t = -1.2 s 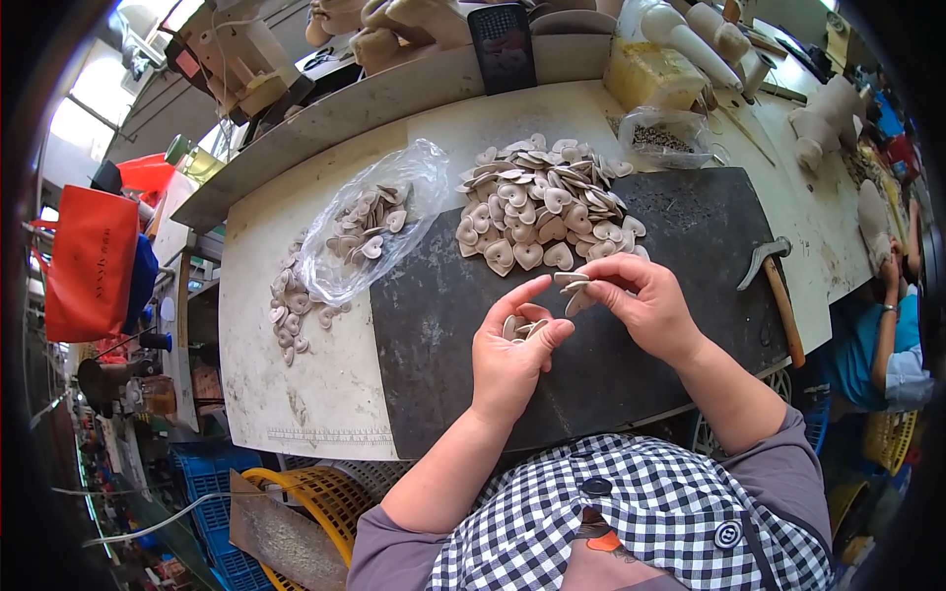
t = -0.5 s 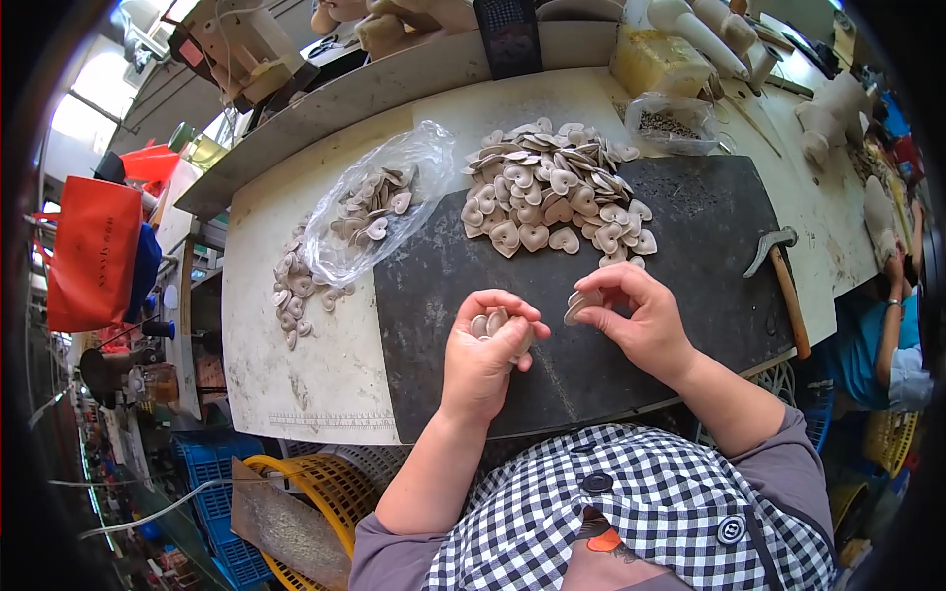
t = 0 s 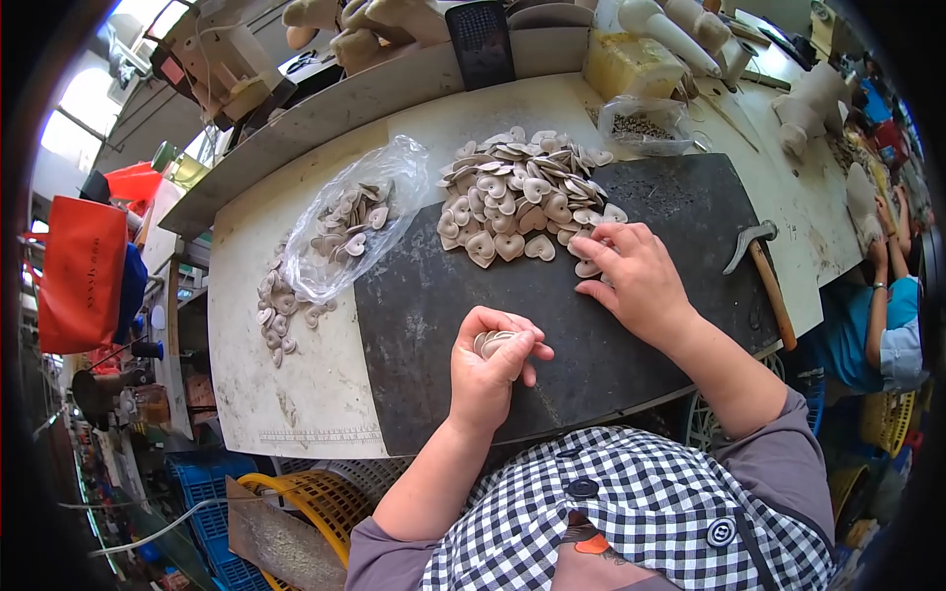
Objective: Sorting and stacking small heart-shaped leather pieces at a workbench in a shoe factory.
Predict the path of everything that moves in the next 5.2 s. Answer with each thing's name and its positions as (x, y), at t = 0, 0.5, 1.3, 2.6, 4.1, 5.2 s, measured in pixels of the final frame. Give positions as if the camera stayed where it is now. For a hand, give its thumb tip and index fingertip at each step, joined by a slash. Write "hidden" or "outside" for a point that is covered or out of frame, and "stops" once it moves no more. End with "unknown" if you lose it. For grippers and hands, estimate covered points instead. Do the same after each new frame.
stack of heart-shaped leather pieces: (498, 344) (534, 326) (556, 335) (548, 339) hidden hidden
small bunch of leather hearts: (587, 266) (586, 291) (578, 305) hidden hidden hidden
stack of heart-shaped leather pieces: hidden hidden hidden (624, 258) (615, 244) (567, 286)
left hand: (529, 333)/(516, 333) (576, 323)/(561, 307) (587, 335)/(572, 280) (572, 342)/(566, 328) (545, 292)/(541, 272) (565, 307)/(554, 292)
right hand: (593, 277)/(585, 246) (602, 284)/(590, 274) (599, 312)/(585, 287) (631, 277)/(625, 256) (622, 248)/(620, 229) (594, 287)/(580, 273)

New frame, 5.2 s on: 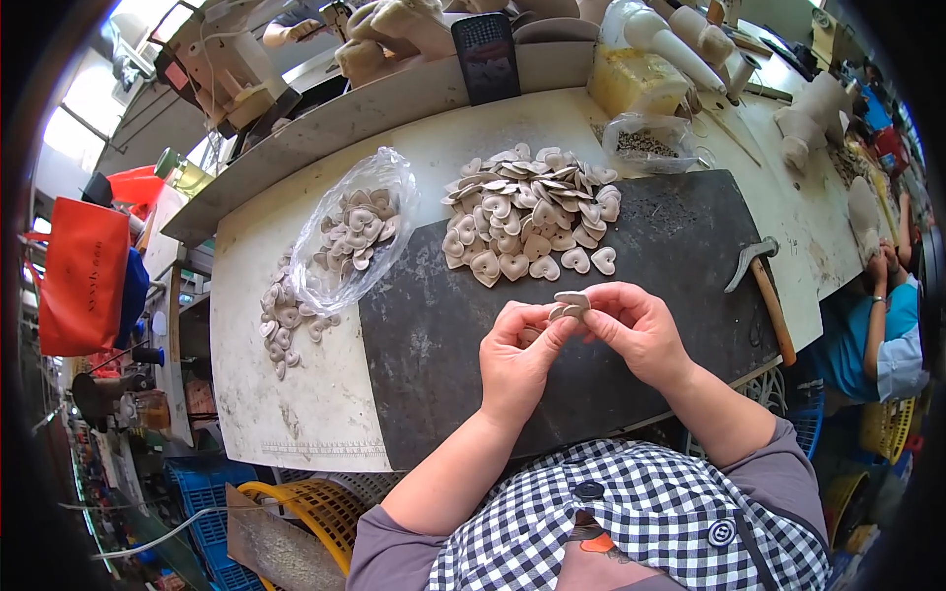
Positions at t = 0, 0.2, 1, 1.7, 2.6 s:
stack of heart-shaped leather pieces: (569, 306) (520, 328) (504, 326) (503, 331) (489, 313)
heart-shaped leather piece: (544, 267) (544, 267) (544, 267) (542, 299) hidden
left hand: (566, 327)/(556, 311) (537, 324)/(526, 315) (513, 314)/(508, 319) (489, 296)/(490, 310) (489, 298)/(482, 306)
right hand: (595, 308)/(582, 293) (612, 273)/(618, 262) (577, 278)/(574, 256) (553, 309)/(550, 290) (571, 267)/(565, 253)

